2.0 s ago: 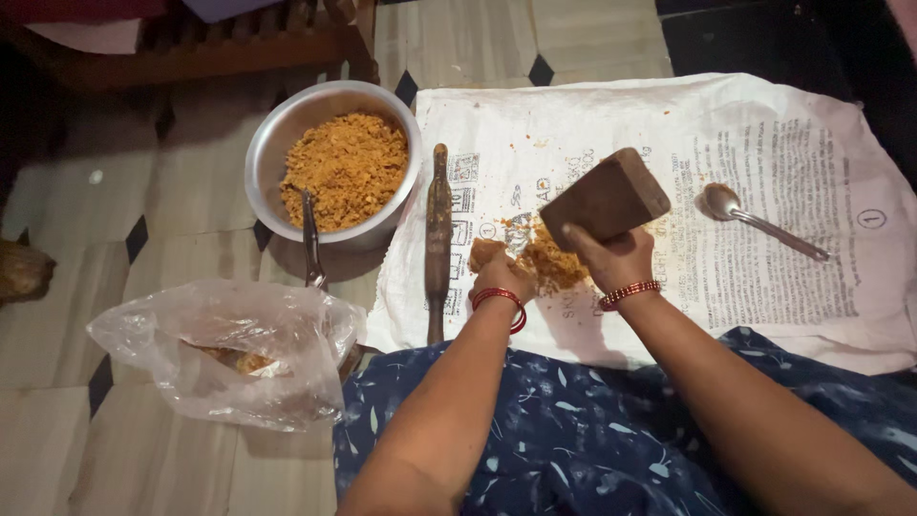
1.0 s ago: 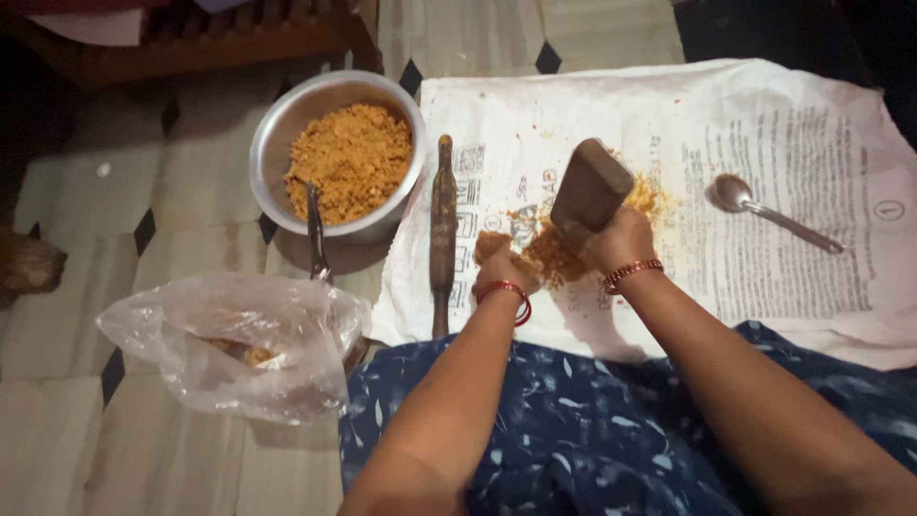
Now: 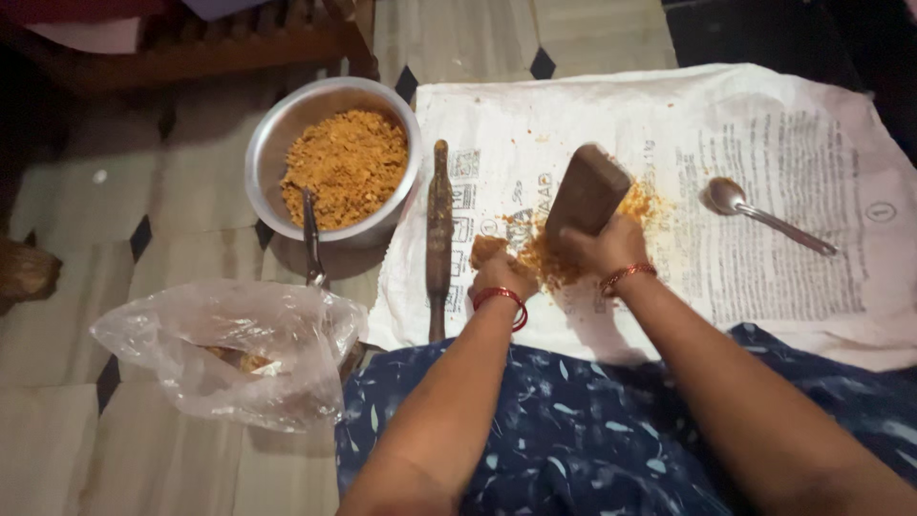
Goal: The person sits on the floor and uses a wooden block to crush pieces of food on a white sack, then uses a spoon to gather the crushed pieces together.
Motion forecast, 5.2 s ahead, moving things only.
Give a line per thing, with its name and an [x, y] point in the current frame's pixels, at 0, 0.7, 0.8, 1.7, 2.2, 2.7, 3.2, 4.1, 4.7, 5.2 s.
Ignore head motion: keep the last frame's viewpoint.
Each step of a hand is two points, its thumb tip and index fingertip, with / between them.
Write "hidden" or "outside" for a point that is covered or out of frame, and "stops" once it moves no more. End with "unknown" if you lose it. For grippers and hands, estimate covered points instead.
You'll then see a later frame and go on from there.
dark wooden block: [587, 195] [678, 186] [681, 184] [671, 190] [664, 189] [654, 193] [652, 199] [660, 204] [681, 204] [681, 198]
small brown jaggery chunk: [524, 268] [554, 254] [576, 254] [609, 228] [609, 228] [609, 228] hidden hidden hidden [589, 211]
left hand: [535, 276]/[516, 266] [568, 267]/[549, 236] [586, 272]/[571, 241] [602, 275]/[598, 222] [599, 268]/[595, 223] [590, 268]/[596, 225] [588, 273]/[596, 225] [588, 266]/[595, 224] [611, 251]/[599, 224] [601, 236]/[584, 211]
right hand: [565, 235]/[590, 225] [641, 217]/[669, 222] [643, 214]/[670, 219] [637, 217]/[657, 223] [630, 218]/[654, 218] [622, 225]/[651, 223] [620, 229]/[646, 222] [627, 229]/[660, 215] [641, 229]/[662, 234] [644, 227]/[663, 231]

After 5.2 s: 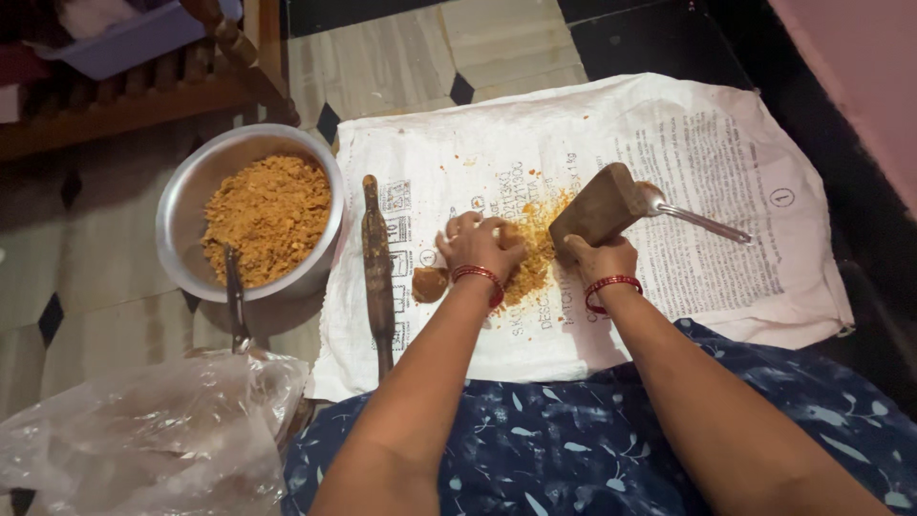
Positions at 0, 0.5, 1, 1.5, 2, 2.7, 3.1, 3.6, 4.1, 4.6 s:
dark wooden block: [598, 208] [576, 212] [573, 211] [580, 204] [587, 207] [609, 180] [587, 209] [595, 225] [568, 230] [568, 230]
small brown jaggery chunk: [509, 234] [460, 250] [453, 253] [455, 252] [459, 252] hidden hidden hidden [444, 256] [444, 256]
left hand: [527, 255]/[509, 231] [479, 262]/[455, 249] [469, 266]/[446, 252] [468, 268]/[445, 252] [473, 269]/[448, 246] [529, 301]/[516, 258] [524, 290]/[512, 258] [475, 261]/[448, 237] [504, 328]/[489, 313] [514, 353]/[509, 320]
right hand: [568, 240]/[587, 241] [549, 242]/[578, 228] [545, 244]/[571, 234] [549, 233]/[578, 236] [553, 233]/[581, 243] [568, 204]/[583, 211] [563, 250]/[582, 255] [563, 262]/[586, 264] [543, 269]/[566, 262] [542, 266]/[564, 261]

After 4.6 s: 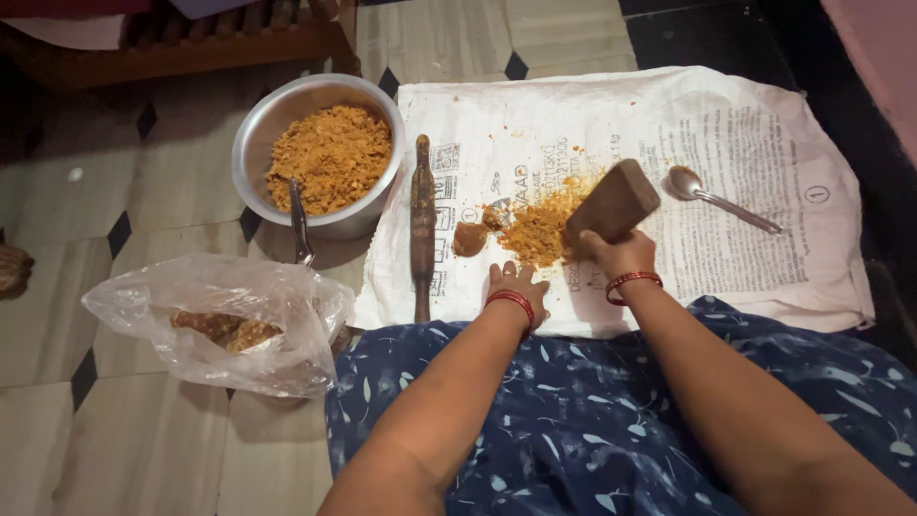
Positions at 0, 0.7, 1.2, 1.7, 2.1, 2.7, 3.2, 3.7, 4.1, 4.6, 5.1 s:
dark wooden block: [612, 204] [622, 193] [604, 214] [592, 233] [631, 193] [615, 219] [613, 224] [625, 217] [617, 223] [623, 207] [643, 192]
right hand: [583, 235]/[603, 234] [587, 221]/[604, 218] [576, 242]/[595, 227] [570, 261]/[600, 244] [590, 221]/[594, 229] [581, 242]/[592, 259] [581, 245]/[585, 262] [587, 236]/[586, 249] [582, 245]/[583, 257] [587, 231]/[601, 245] [602, 216]/[607, 228]

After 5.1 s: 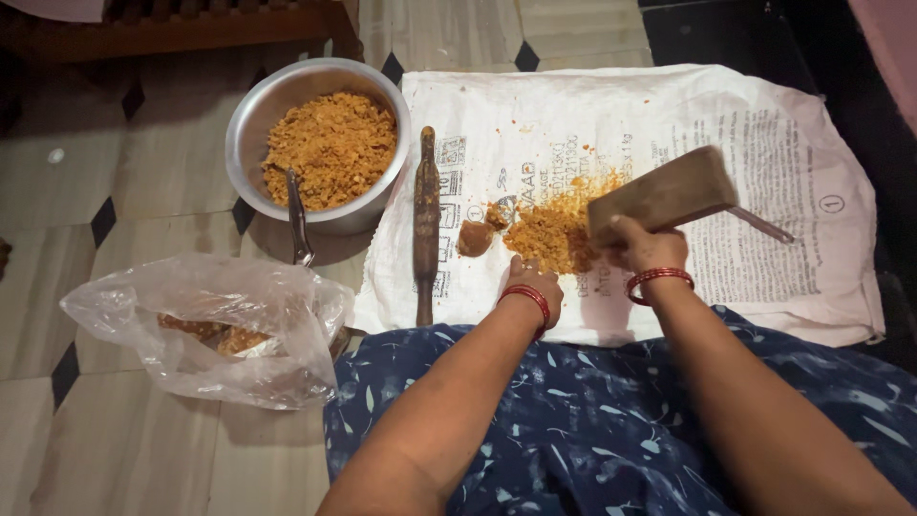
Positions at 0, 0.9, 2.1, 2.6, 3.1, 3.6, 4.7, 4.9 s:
dark wooden block: [661, 195] [674, 185] [627, 179] [652, 168] [662, 159] [615, 183] [634, 161] [612, 174]
left hand: [549, 302]/[550, 295] [548, 303]/[550, 298] [548, 271]/[545, 259] [512, 232]/[502, 221] [572, 220]/[571, 209] [521, 243]/[516, 217] [517, 280]/[510, 209] [520, 286]/[509, 211]
right hand: [617, 218]/[621, 231] [627, 206]/[634, 217] [594, 211]/[616, 214] [612, 198]/[632, 208] [621, 187]/[642, 194] [590, 215]/[608, 213] [599, 195]/[616, 191] [585, 202]/[606, 193]

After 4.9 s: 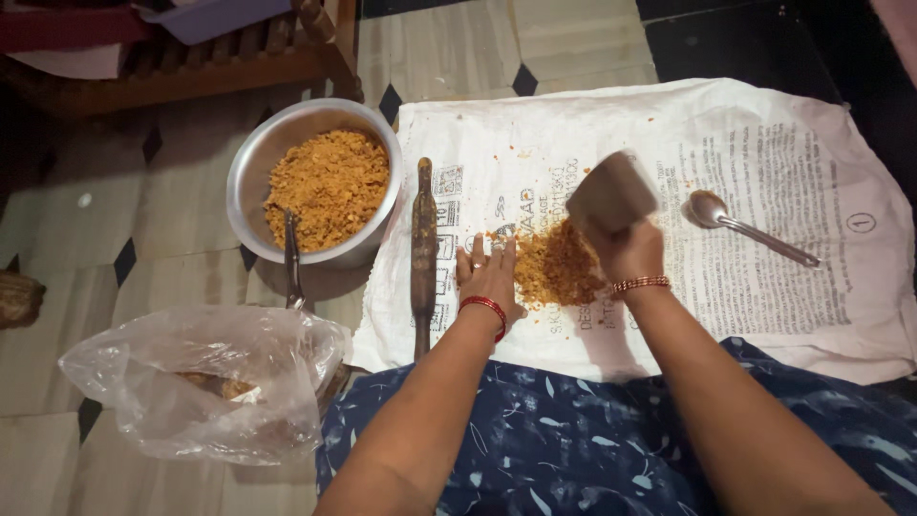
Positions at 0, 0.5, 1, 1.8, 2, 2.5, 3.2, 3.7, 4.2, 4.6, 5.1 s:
dark wooden block: [612, 195] [598, 207] [605, 216] [639, 187] [628, 201] [636, 191] [602, 199] [603, 197] [593, 203] [621, 177] [624, 173]
right hand: [585, 224]/[607, 213] [577, 247]/[602, 233] [575, 247]/[600, 239] [600, 220]/[621, 221] [596, 234]/[626, 233] [598, 224]/[627, 224] [577, 220]/[604, 202] [580, 214]/[600, 211] [586, 208]/[600, 207] [585, 196]/[611, 181] [586, 206]/[611, 197]

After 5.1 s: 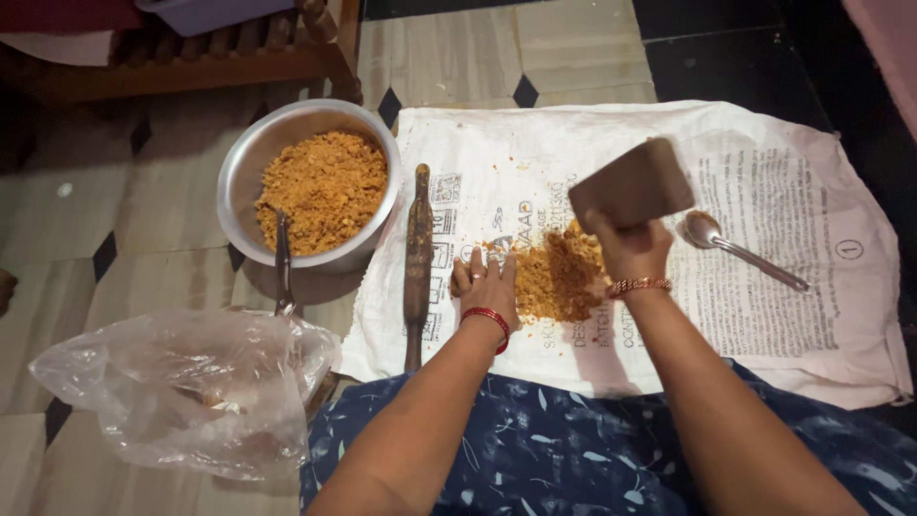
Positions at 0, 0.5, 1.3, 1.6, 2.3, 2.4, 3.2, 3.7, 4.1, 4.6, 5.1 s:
dark wooden block: [630, 185] [596, 201] [630, 176] [620, 199] [660, 161] [634, 188] [655, 175] [601, 214] [601, 213] [586, 215] [565, 230]
left hand: [511, 315]/[509, 251] [509, 311]/[503, 252] [508, 312]/[500, 250] [507, 316]/[499, 253] [508, 314]/[501, 251] [508, 313]/[501, 250] [515, 323]/[500, 246] [519, 325]/[496, 248] [521, 324]/[489, 257] stops
right hand: [590, 216]/[616, 208] [565, 229]/[588, 222] [591, 210]/[609, 209] [589, 235]/[617, 229] [615, 200]/[639, 194] [602, 231]/[629, 225] [606, 210]/[620, 212] [565, 241]/[591, 224] [571, 234]/[598, 202] [555, 240]/[579, 213] [546, 248]/[563, 222]

